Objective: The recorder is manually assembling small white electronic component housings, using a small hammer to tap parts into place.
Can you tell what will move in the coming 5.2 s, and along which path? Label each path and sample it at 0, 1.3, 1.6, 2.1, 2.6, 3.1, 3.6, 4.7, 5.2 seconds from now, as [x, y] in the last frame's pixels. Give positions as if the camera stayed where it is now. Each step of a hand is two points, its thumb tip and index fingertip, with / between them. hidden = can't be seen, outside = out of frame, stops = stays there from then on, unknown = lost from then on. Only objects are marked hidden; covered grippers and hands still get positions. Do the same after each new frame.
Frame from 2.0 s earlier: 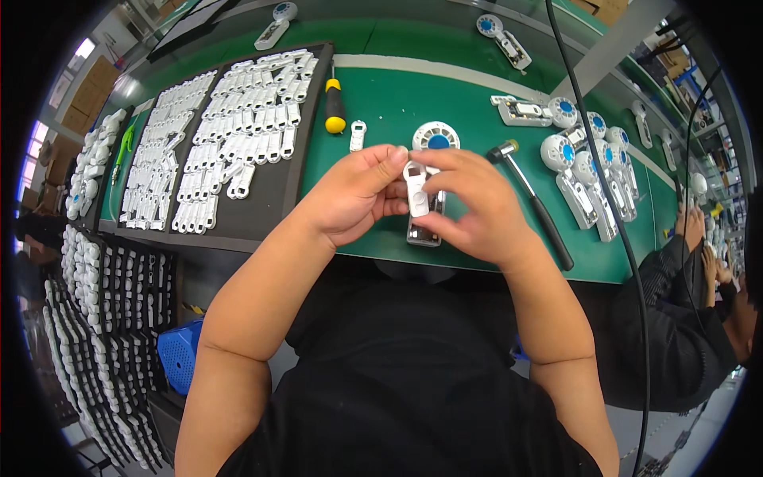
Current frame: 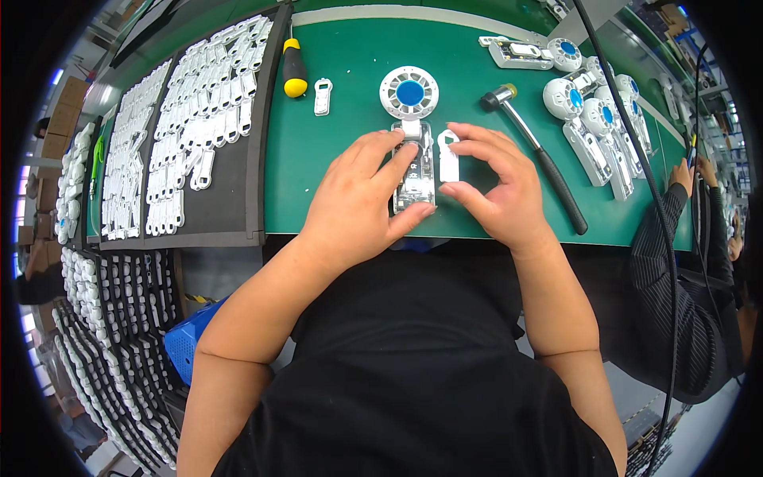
small white plastic cover plate: [448, 156] hidden [450, 157] [450, 157] [448, 157] [449, 155] [464, 146] stops
left hand: [424, 208]/[414, 151] [419, 211]/[407, 157] [420, 212]/[411, 169] unknown

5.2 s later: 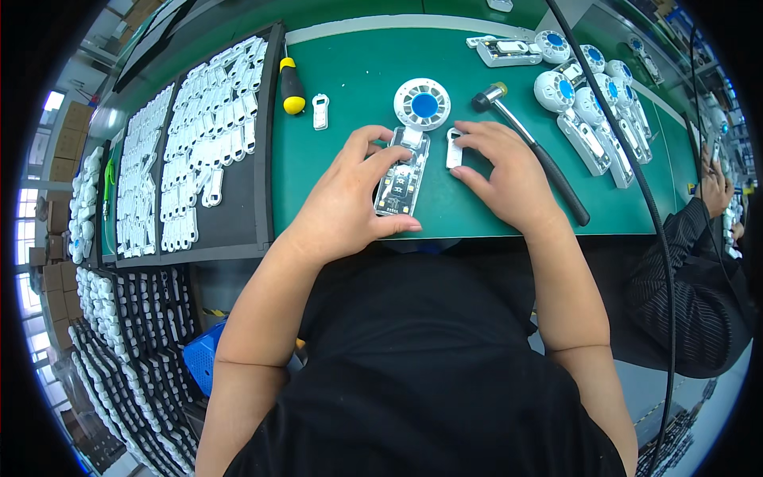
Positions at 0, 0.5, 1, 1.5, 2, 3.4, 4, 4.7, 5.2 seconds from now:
small white plastic cover plate: [454, 148] [455, 148] [432, 162] [414, 169] [412, 164] [412, 165] [412, 164] [414, 169] [414, 170]
small mallet with black grip: [534, 145] [534, 145] [534, 145] [534, 145] [534, 145] [500, 187] [479, 188] [514, 171] [514, 175]
left hand: [412, 226]/[409, 158] [412, 225]/[409, 153] [427, 217]/[404, 125] [424, 219]/[401, 132] [418, 246]/[421, 193] [414, 233]/[423, 186] [412, 218]/[420, 178] [415, 217]/[410, 169] [412, 220]/[407, 175]
right hand: [461, 172]/[461, 144] [463, 170]/[463, 143] [443, 186]/[443, 151] [426, 191]/[421, 161] [485, 163]/[490, 124] [502, 194]/[488, 170] [485, 194]/[472, 168] [514, 173]/[496, 148] [517, 177]/[498, 153]

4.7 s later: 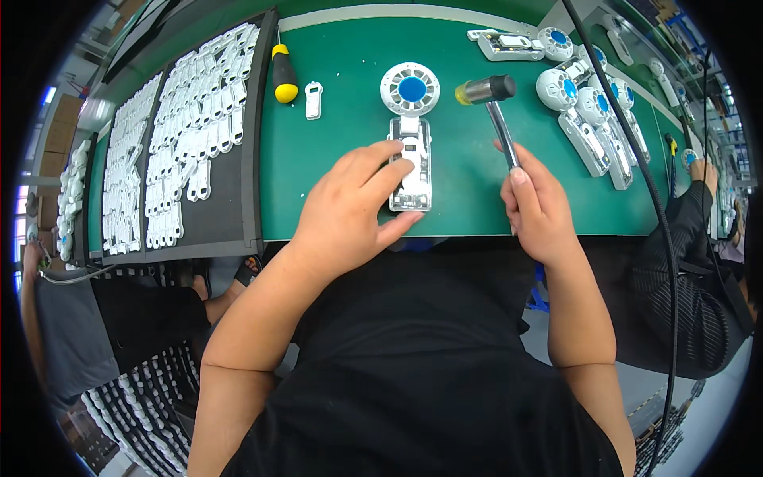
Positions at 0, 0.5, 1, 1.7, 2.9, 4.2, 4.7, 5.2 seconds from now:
white handheld fan with blue center and clear handle: [410, 136] [421, 107] [409, 110] [356, 185] [358, 188] [281, 160] [329, 85] outside
small white plastic cover plate: [410, 162] [412, 160] [407, 163] [389, 166] [391, 171] [363, 176] [389, 133] outside
small mallet with black grip: [514, 167] [514, 169] [528, 141] stops
left hand: [410, 212]/[406, 162] [406, 215]/[402, 169] [405, 217]/[402, 165] [363, 178]/[362, 162] [369, 179]/[364, 171] [284, 27]/[344, 30] [261, 19]/[295, 19] [263, 221]/[259, 189]
right hand: [514, 169]/[496, 143] [517, 174]/[497, 148] [486, 176]/[497, 131] [398, 183]/[402, 138] [399, 186]/[398, 143] [364, 212]/[382, 134] [372, 172]/[381, 117] [375, 65]/[374, 58]

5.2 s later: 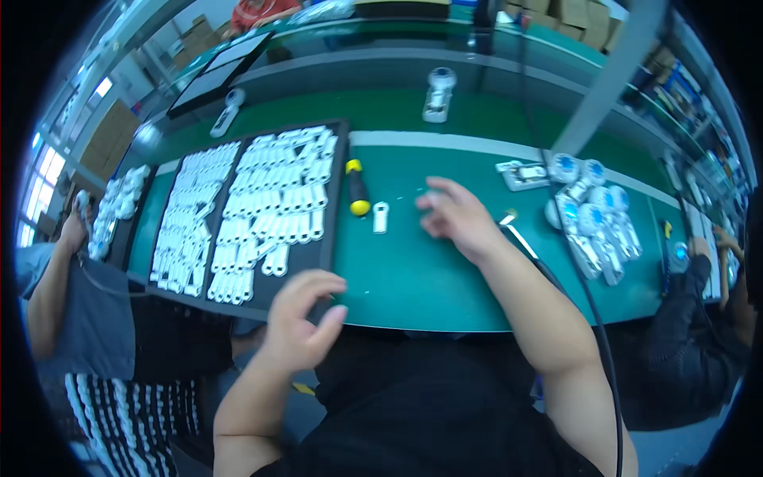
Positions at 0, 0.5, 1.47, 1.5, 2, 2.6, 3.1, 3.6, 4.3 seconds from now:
white handheld fan with blue center and clear handle: [228, 112] [228, 112] [438, 258] [437, 258] [437, 256] [444, 246] [452, 240] [448, 244] [429, 243]
small white plastic cover plate: hidden hidden hidden hidden [299, 243] [522, 226] [528, 223] [491, 243] [451, 256]
left hand: [341, 308]/[342, 283] [235, 136]/[221, 130] [323, 269]/[312, 246] [295, 252]/[282, 233] [308, 255]/[303, 239] [459, 304]/[443, 250] [467, 294]/[454, 241] [443, 302]/[441, 251] [427, 300]/[425, 247]
right hand: [430, 194]/[426, 183] [452, 327]/[452, 317] [440, 221]/[444, 196] [439, 226]/[443, 200] [434, 272]/[435, 241] [543, 233]/[522, 211] [545, 238]/[530, 208] [487, 265]/[494, 238] [445, 286]/[459, 249]

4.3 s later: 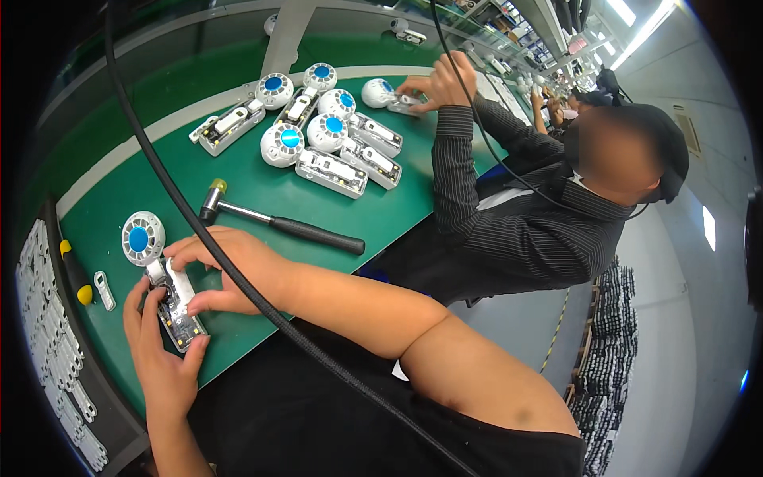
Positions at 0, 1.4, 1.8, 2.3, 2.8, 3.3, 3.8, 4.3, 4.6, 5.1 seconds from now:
small mallet with black grip: [277, 222] [277, 222] [293, 212] [235, 308] [251, 299] [257, 259] [261, 261] [250, 254] [261, 222] [204, 189]
white handheld fan with blue center and clear handle: [161, 278] [169, 272] [172, 269] [166, 274] [169, 271] [166, 277] [171, 274] [161, 268] [183, 270] [176, 261]
left hand: [199, 339]/[157, 289] [212, 329]/[150, 282] [241, 349]/[204, 312] [222, 348]/[193, 311] [224, 349]/[197, 312] [209, 339]/[179, 305] [207, 334]/[180, 306] [202, 327]/[175, 301] [226, 327]/[195, 293] [221, 320]/[191, 287]
right hand: [197, 319]/[182, 270] [198, 301]/[179, 281] [297, 221]/[302, 198] [247, 307]/[221, 283] [259, 305]/[220, 274] [263, 260]/[239, 235] [264, 262]/[240, 239] [255, 259]/[231, 230] [264, 234]/[244, 215] [198, 174]/[182, 167]

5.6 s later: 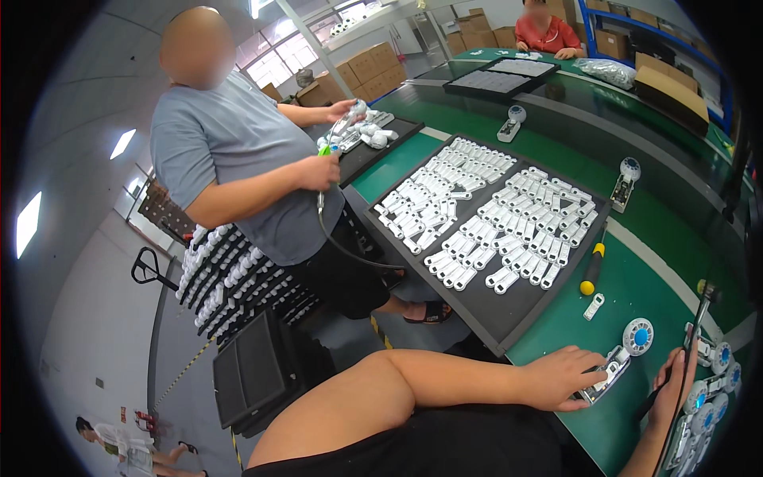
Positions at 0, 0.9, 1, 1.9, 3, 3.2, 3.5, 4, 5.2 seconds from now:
small mallet with black grip: [684, 352] hidden hidden [646, 405] stops
white handheld fan with blue center and clear handle: [618, 360] [608, 356] [604, 346] [611, 346] [600, 345] [592, 334] [578, 327] [574, 330] [669, 205]
small white plastic cover plate: [608, 373] [594, 366] [590, 357] [599, 359] [584, 363] [576, 352] [567, 346] [562, 347] [662, 212]
left hand: [580, 404]/[603, 377] [563, 388]/[592, 362] [560, 381]/[588, 352] [576, 392]/[597, 333] [590, 359]/[589, 368] [584, 350]/[585, 358] [572, 344]/[573, 351] [567, 347]/[570, 352] [667, 233]/[663, 218]

